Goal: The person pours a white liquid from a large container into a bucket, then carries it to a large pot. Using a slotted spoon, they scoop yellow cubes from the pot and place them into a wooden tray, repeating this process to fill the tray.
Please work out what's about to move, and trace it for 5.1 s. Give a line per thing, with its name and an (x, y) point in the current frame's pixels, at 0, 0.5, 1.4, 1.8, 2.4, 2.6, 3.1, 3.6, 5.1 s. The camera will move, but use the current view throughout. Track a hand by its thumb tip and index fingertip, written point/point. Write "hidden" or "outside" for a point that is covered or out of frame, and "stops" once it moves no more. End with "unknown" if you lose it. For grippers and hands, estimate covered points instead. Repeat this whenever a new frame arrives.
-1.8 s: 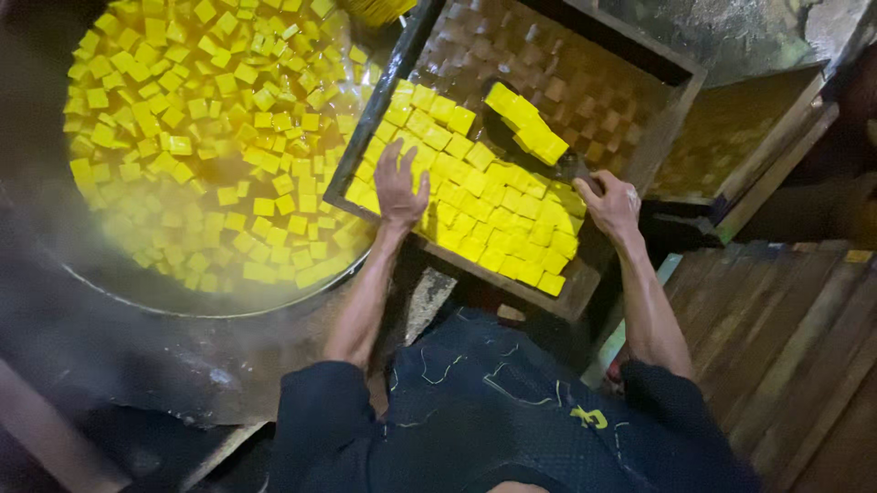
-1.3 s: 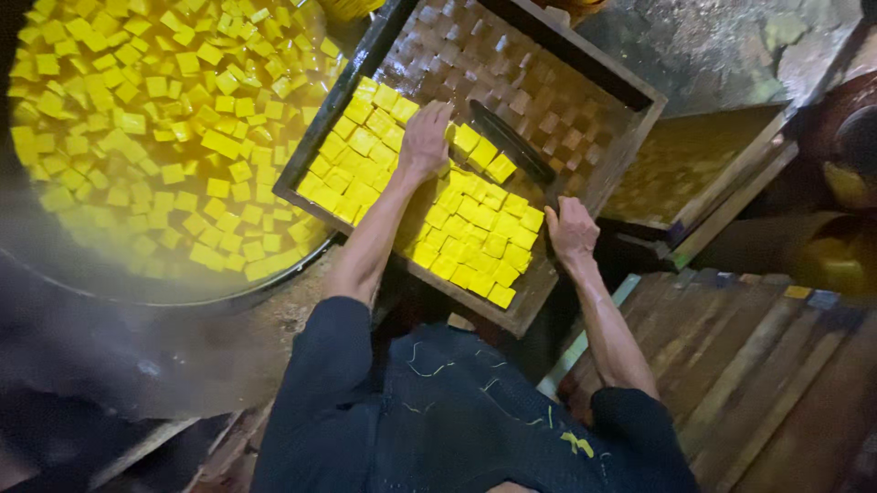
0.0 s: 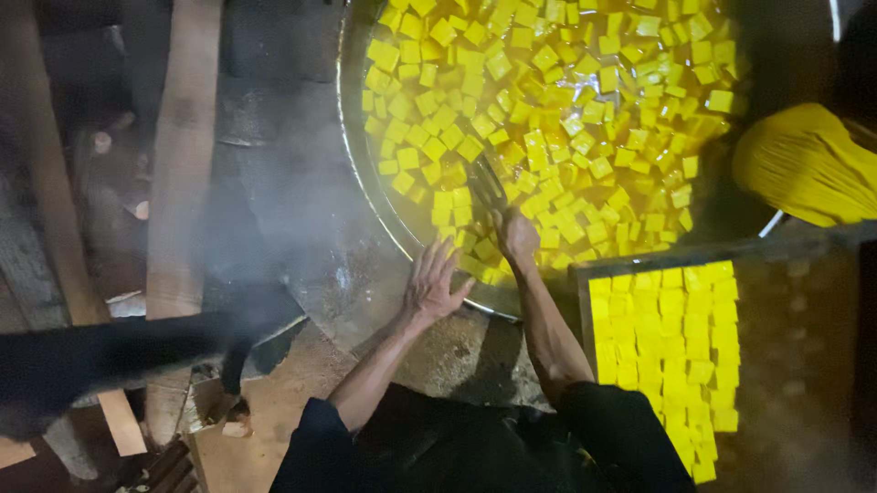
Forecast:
black slotted spatula: (489, 192) (478, 182) (528, 155) (690, 379) (722, 490) outside outside outside (461, 162)
scoop of yellow tofu cubes: hidden (473, 146) (531, 118) (712, 353) (705, 457) (704, 461) hidden hidden hidden
left hand: (474, 279)/(459, 241) (474, 282)/(460, 244) (477, 286)/(468, 248) (623, 382)/(639, 350) (614, 371)/(628, 344) (657, 405)/(677, 388) (724, 484)/(750, 489) (744, 457)/(760, 447) (483, 288)/(463, 257)
right hand: (485, 202)/(504, 208) (483, 212)/(492, 216) (541, 218)/(549, 212) (684, 431)/(691, 429) outside outside outside outside (469, 184)/(483, 188)

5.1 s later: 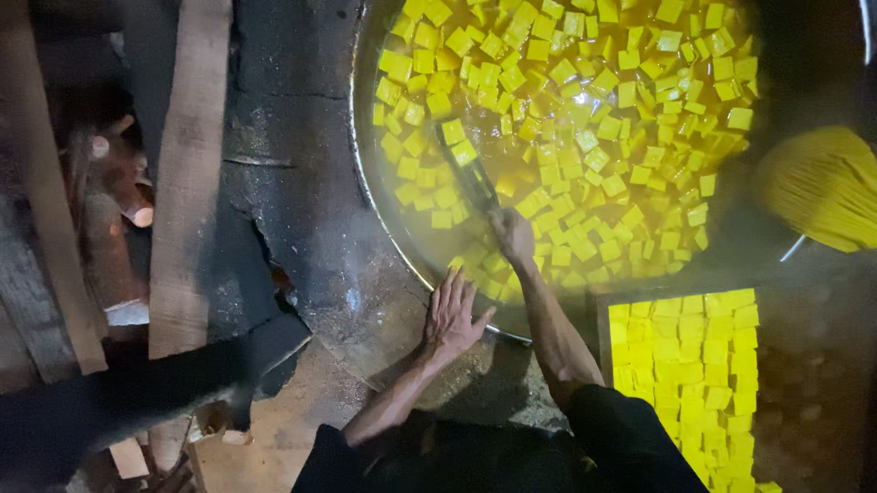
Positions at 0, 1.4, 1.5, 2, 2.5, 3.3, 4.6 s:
black slotted spatula: (474, 178) (563, 119) (618, 149) (751, 378) (757, 389) (480, 216) (493, 159)
scoop of yellow tofu cubes: (458, 141) (576, 72) (632, 107) (768, 334) (761, 350) (757, 337) (757, 337)
left hand: (495, 309)/(475, 275) (477, 302)/(460, 272) (476, 301)/(462, 271) (660, 342)/(678, 318) (768, 317)/(830, 320) (457, 287)/(444, 253) (474, 302)/(453, 263)
right hand: (482, 201)/(495, 205) (556, 186)/(557, 188) (610, 233)/(609, 231) (752, 414)/(762, 416) (730, 436)/(745, 441) (498, 256)/(505, 266) (492, 183)/(500, 187)

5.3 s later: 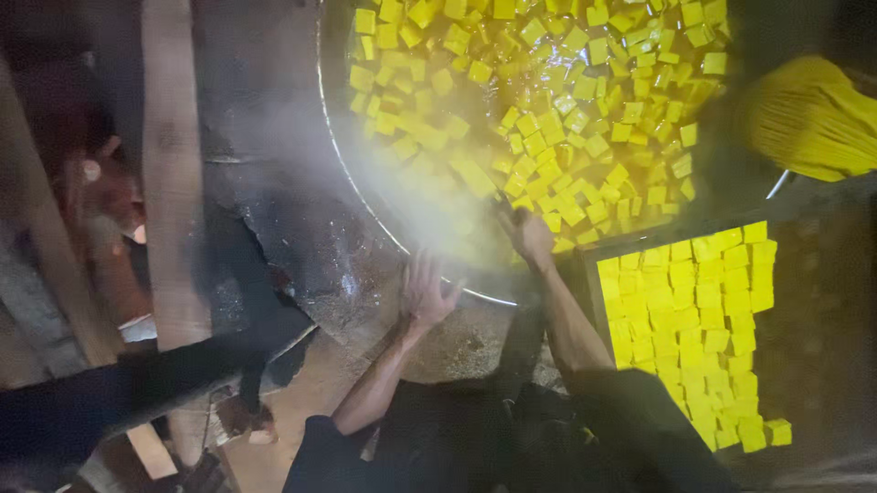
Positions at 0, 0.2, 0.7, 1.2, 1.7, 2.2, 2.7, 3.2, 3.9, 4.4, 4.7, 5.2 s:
black slotted spatula: (485, 192) (451, 156) (593, 179) (762, 386) (772, 388) (702, 246) (492, 172) (439, 103) (739, 429) (821, 478) (799, 486) (788, 378)
scoop of yellow tofu cubes: (463, 167) (434, 131) (591, 150) (785, 372) (771, 367) hidden hidden hidden hidden hidden hidden hidden
scoop of yellow tofu cubes: hidden hidden hidden hidden hidden hidden hidden (410, 59) (793, 425) (824, 470) (806, 456) hidden
left hand: (469, 277)/(444, 240) (463, 274)/(440, 239) (455, 273)/(445, 247) (621, 312)/(635, 295) (789, 311)/(832, 301) (540, 248)/(545, 219) (473, 274)/(456, 240) (475, 277)/(456, 242) (525, 303)/(526, 281) (758, 407)/(786, 400) (795, 429)/(835, 429) (626, 321)/(649, 302)
right hand: (489, 210)/(507, 215) (465, 188)/(479, 185) (603, 266)/(605, 261) (761, 429)/(766, 431) (751, 433)/(772, 436) (674, 328)/(666, 319) (504, 203)/(521, 211) (470, 150)/(481, 154) (732, 490)/(735, 488) outside outside (740, 446)/(748, 438)

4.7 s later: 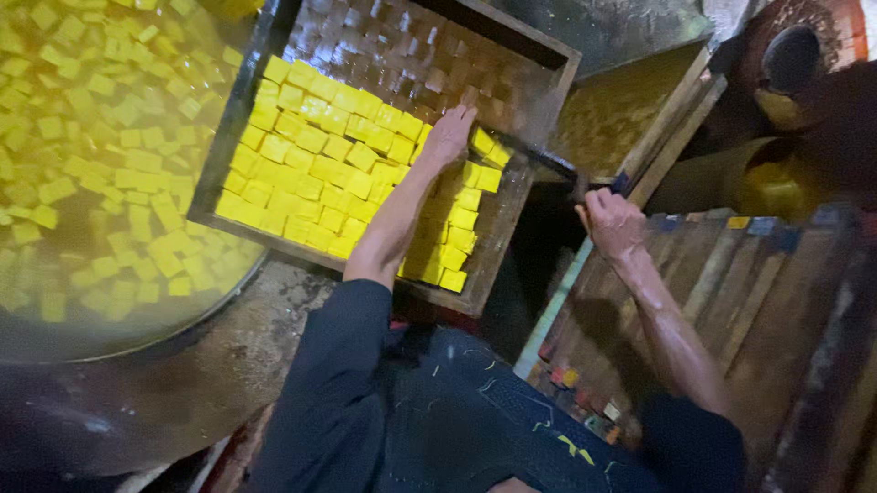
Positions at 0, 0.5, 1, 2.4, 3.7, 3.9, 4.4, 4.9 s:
black slotted spatula: (537, 156) (389, 114) (165, 269) (383, 62) (402, 128) (442, 177) (512, 403) (513, 405)
scoop of yellow tofu cubes: hidden hidden hidden (344, 25) (364, 55) (427, 124) (539, 369) hidden
left hand: (470, 131)/(482, 101) (272, 207)/(255, 181) (168, 307)/(140, 304) (172, 269)/(141, 260) (389, 91)/(398, 68) (386, 116)/(394, 102) (391, 175)/(392, 167) (331, 203)/(329, 192)
right hand: (575, 207)/(592, 204) (433, 187)/(437, 175) (191, 264)/(215, 244) (416, 93)/(438, 93) (431, 175)/(438, 177) (460, 249)/(464, 247) (482, 441)/(479, 443) (522, 403)/(513, 407)

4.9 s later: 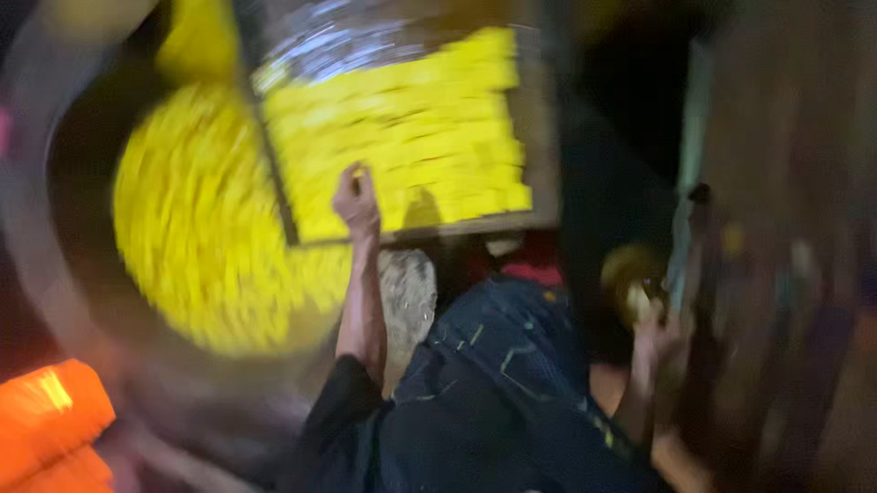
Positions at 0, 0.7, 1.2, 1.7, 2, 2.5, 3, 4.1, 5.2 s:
black slotted spatula: (650, 294) (240, 285) (247, 275) (211, 228) (329, 81) (362, 24) (317, 46) (250, 321) (197, 284)
yellow tofu cube: hidden hidden hidden (163, 229) (273, 64) (281, 50) hidden hidden hidden
scoop of yellow tofu cubes: hidden hidden hidden hidden hidden hidden hidden (244, 329) (194, 282)
left hand: (364, 168)/(357, 160) (301, 316)/(273, 319) (319, 305)/(293, 310) (326, 311)/(307, 315) (285, 256)/(261, 252) (268, 51)/(246, 10) (286, 221)/(259, 205) (301, 316)/(287, 322) (326, 312)/(308, 318)
right hand: (658, 289)/(652, 297) (269, 275)/(290, 263) (258, 279)/(275, 264) (269, 228)/(282, 220) (380, 108)/(396, 92) (426, 65)/(422, 43) (377, 78)/(368, 62) (252, 327)/(261, 311) (234, 271)/(245, 261)

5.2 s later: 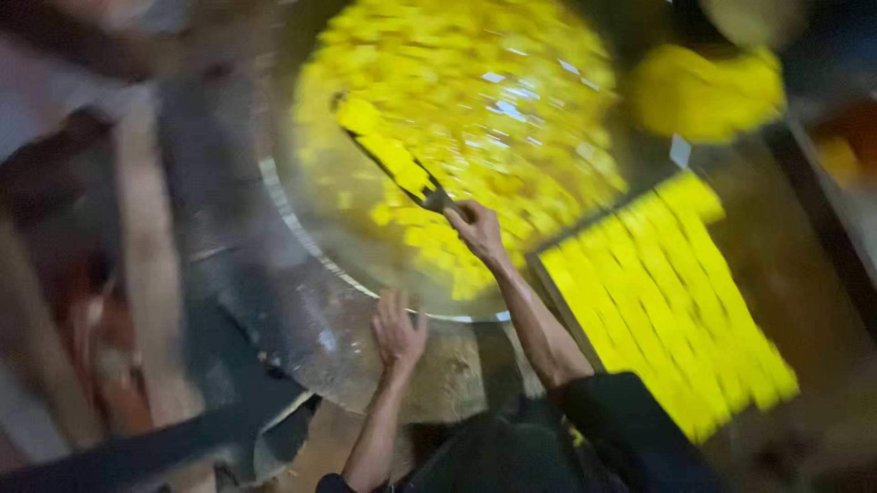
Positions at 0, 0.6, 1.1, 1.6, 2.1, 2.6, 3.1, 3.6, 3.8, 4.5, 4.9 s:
black slotted spatula: (400, 164) (737, 296) (791, 323) (815, 432) (816, 453) (420, 228) (362, 206) (389, 190) (381, 183) (581, 223) (768, 375)
wooden tray with woven bottom: (713, 281) (713, 281) (713, 281) (685, 294) (680, 304) (689, 295) stops
scoop of yellow tofu cubes: (384, 145) (728, 256) (715, 268) (715, 268) hidden hidden hidden hidden hidden hidden hidden
scoop of yellow tofu cubes: hidden hidden hidden hidden hidden hidden (339, 190) (379, 180) (356, 164) (566, 191) (761, 336)
left hand: (425, 306)/(401, 284) (483, 286)/(472, 264) (586, 240)/(574, 210) (594, 236)/(568, 228) (550, 248)/(538, 227) (430, 278)/(398, 247) (429, 283)/(398, 256) (432, 287)/(404, 262) (432, 286)/(405, 263) (420, 298)/(400, 274) (550, 283)/(549, 263)
right hand: (441, 208)/(448, 206) (753, 330)/(762, 330) (777, 367)/(800, 366) (764, 443)/(746, 422) (758, 453)/(752, 461) (465, 271)/(471, 278) (375, 223)/(395, 223) (403, 211)/(424, 216) (383, 192)/(404, 195) (613, 294)/(618, 287) (784, 429)/(797, 429)

